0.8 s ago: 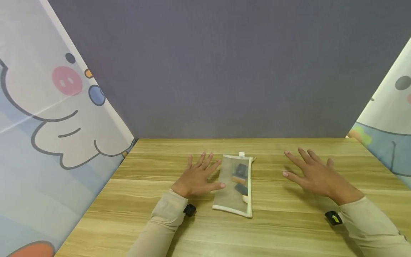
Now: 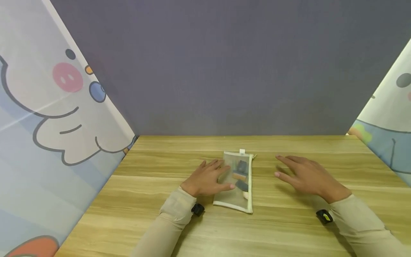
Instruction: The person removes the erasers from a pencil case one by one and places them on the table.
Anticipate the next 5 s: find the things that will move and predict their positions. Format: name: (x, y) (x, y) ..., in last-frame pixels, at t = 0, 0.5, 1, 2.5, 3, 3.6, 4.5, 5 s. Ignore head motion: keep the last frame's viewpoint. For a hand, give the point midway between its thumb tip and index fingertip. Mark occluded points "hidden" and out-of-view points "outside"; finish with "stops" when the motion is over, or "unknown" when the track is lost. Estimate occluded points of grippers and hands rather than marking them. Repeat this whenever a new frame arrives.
left hand: (233, 179) (236, 177) (241, 175) (249, 174) stops
right hand: (280, 167) (276, 170) (273, 169) (256, 160) (255, 160) (256, 161) stops

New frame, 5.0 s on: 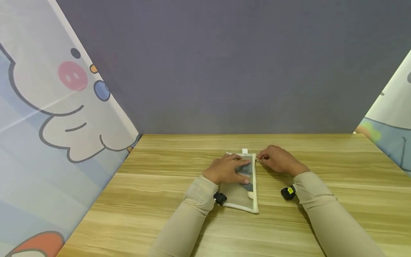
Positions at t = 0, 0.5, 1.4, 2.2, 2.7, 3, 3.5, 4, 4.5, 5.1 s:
right hand: (261, 162) (261, 165) (262, 170) (262, 176) (263, 179) (264, 180) (265, 184) (265, 185) (266, 193) (268, 201)

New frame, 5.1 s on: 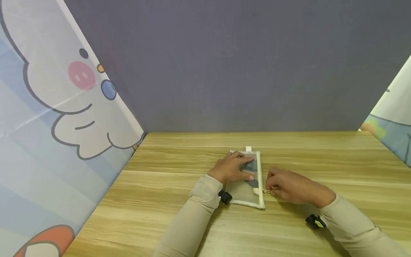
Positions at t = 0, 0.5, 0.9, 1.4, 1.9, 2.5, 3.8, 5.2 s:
right hand: (272, 197) (274, 203) (274, 209) (277, 214) (274, 212) (269, 206) (266, 179) (263, 173)

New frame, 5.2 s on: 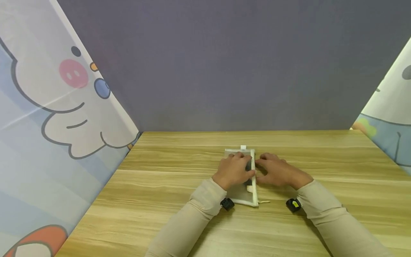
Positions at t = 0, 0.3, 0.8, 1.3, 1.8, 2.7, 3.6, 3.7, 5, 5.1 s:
left hand: (256, 167) (259, 169) (260, 167) (255, 164) (249, 161) (243, 165) (244, 170) (246, 169) stops
right hand: (256, 173) (256, 174) (255, 177) (254, 174) (255, 174) (255, 174) (256, 173) (257, 173) (256, 181) (256, 182)

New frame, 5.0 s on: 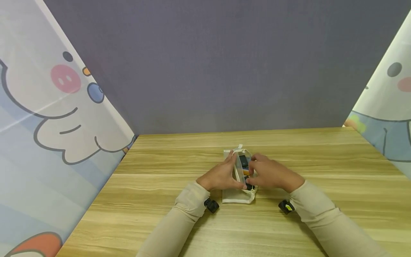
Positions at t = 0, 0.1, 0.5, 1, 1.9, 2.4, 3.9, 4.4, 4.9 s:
black rectangular eraser: (249, 185) (249, 185) (247, 182) (247, 181) (246, 183) (250, 171) (261, 160) (269, 157) (276, 154)
right hand: (250, 182) (250, 183) (249, 186) (250, 189) (254, 191) (258, 180) (267, 164) (274, 161) (281, 159)

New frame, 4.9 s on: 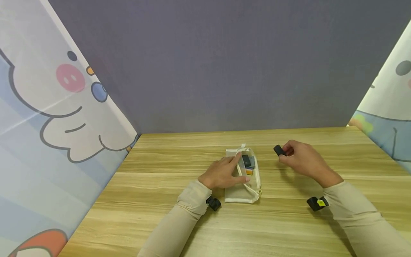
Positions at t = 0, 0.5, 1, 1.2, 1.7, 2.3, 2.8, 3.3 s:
black rectangular eraser: (279, 151) (285, 148) (292, 145) (294, 146) (298, 150) (300, 154) (299, 159) (298, 161)
right hand: (284, 156) (290, 153) (294, 146) (297, 147) (301, 151) (304, 155) (304, 159) (302, 158)

